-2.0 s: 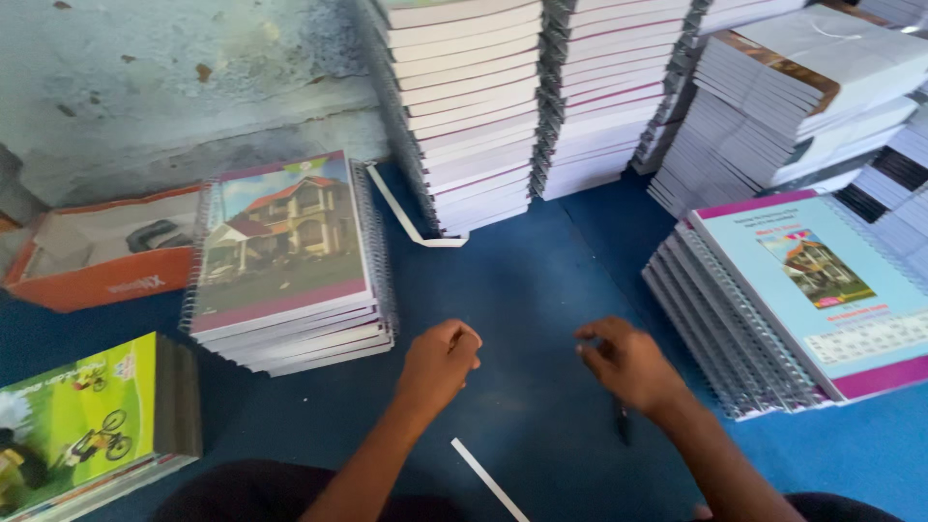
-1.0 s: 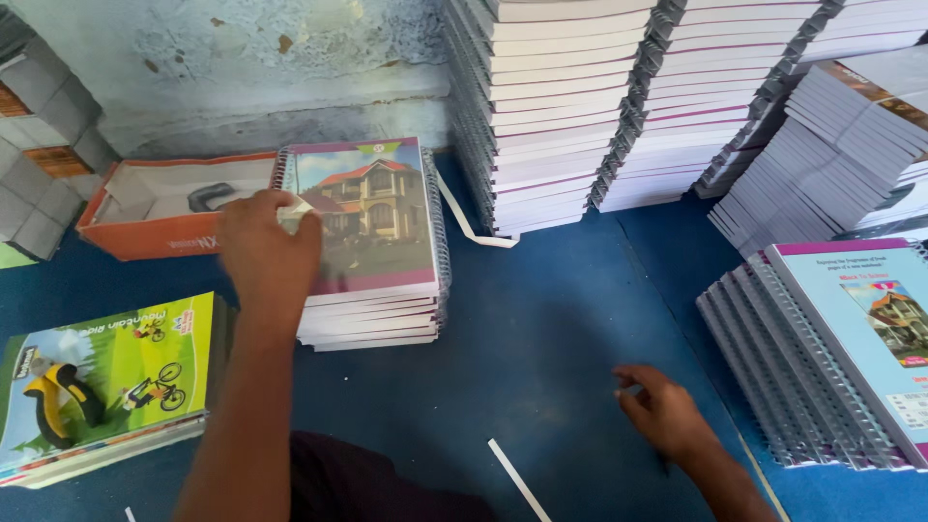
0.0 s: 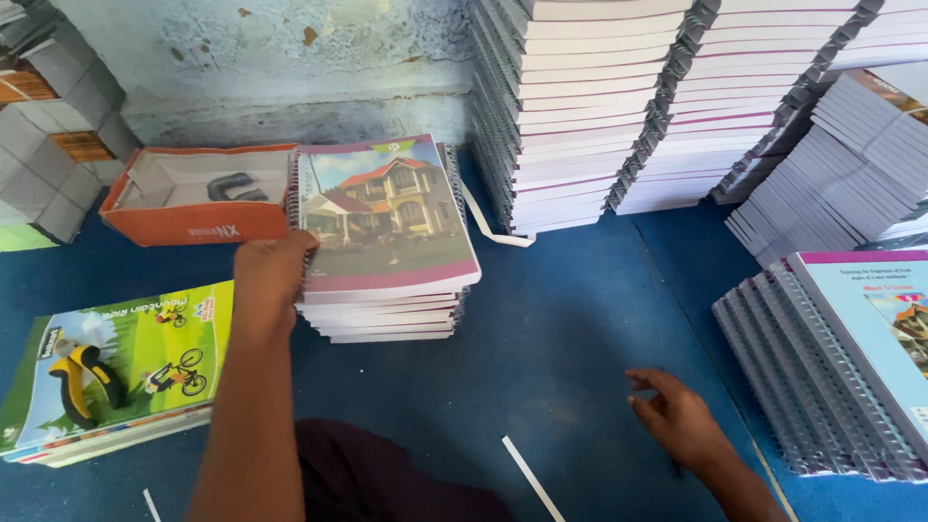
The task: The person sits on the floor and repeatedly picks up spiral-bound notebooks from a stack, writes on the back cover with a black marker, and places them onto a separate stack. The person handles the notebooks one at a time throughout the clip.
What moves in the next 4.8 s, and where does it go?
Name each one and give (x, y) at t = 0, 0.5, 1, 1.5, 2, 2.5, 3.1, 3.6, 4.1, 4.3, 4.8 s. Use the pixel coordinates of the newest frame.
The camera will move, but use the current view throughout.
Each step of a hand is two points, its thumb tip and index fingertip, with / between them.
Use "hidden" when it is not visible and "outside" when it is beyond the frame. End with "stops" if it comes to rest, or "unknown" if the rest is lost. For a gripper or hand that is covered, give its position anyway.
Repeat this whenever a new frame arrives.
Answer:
spiral notebook with house picture and light blue back cover: (383, 215) (395, 222) (414, 247) (455, 256) (565, 278) (611, 318) (638, 332) (592, 371) (584, 392) stops
left hand: (309, 239)/(316, 251) (353, 252)/(307, 246) (416, 296)/(364, 292) (427, 305)/(434, 319) (546, 338)/(562, 305) (595, 346)/(607, 334) (608, 321)/(593, 307) (556, 344)/(549, 336) (545, 372)/(536, 364) (540, 377)/(532, 363) (536, 372)/(524, 357)
right hand: (634, 403)/(632, 377) (576, 365)/(573, 355) (500, 272)/(473, 290) (524, 291)/(517, 283) (641, 318)/(623, 309) (703, 322)/(683, 335) (667, 353)/(647, 334) (628, 377)/(634, 373) (616, 393)/(631, 396) (621, 392)/(638, 395) (667, 410)/(688, 430)

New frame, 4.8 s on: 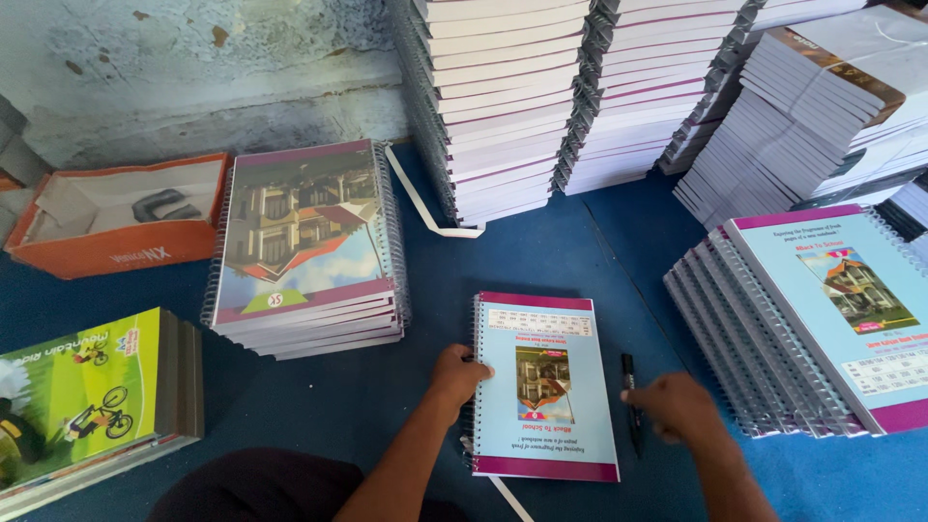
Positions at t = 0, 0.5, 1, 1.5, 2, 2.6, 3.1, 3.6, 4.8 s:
black marker: (632, 405) (644, 341) (572, 330) (555, 332) (550, 330) (550, 331) (556, 329) (613, 326) (629, 387)
right hand: (626, 394)/(648, 412) (636, 355)/(645, 362) (562, 326)/(553, 315) (543, 330)/(535, 322) (538, 330)/(532, 322) (536, 331)/(530, 322) (545, 326)/(538, 321) (602, 310)/(607, 335) (610, 373)/(625, 378)

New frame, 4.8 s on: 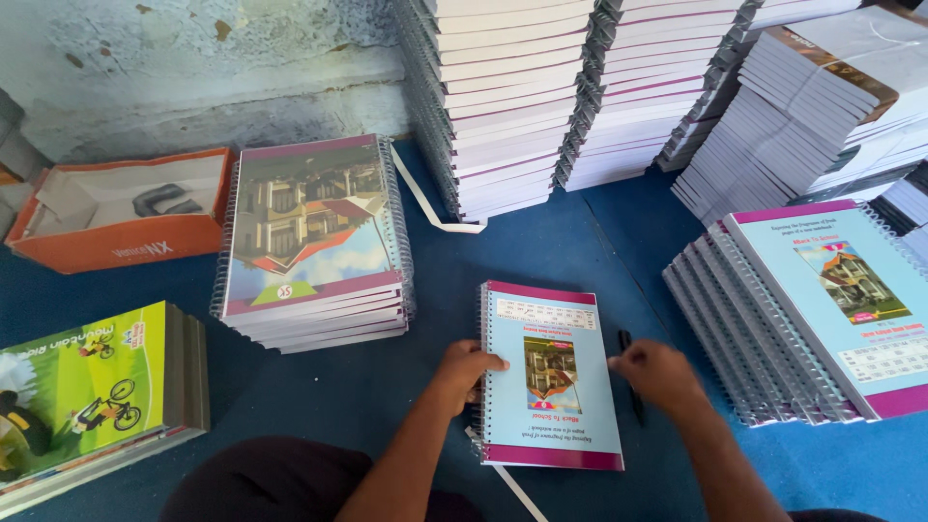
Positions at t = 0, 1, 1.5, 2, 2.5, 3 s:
spiral notebook with house picture and light blue back cover: (550, 374) (554, 366) (541, 339) (591, 309) (740, 275) (909, 270)
left hand: (505, 365)/(500, 354) (513, 369)/(501, 336) (501, 348)/(489, 316) (538, 323)/(522, 293) (653, 280)/(651, 263) (819, 274)/(806, 265)
right hand: (612, 363)/(627, 369) (592, 372)/(607, 364) (593, 353)/(592, 358) (655, 311)/(653, 303) (816, 276)/(822, 261) outside

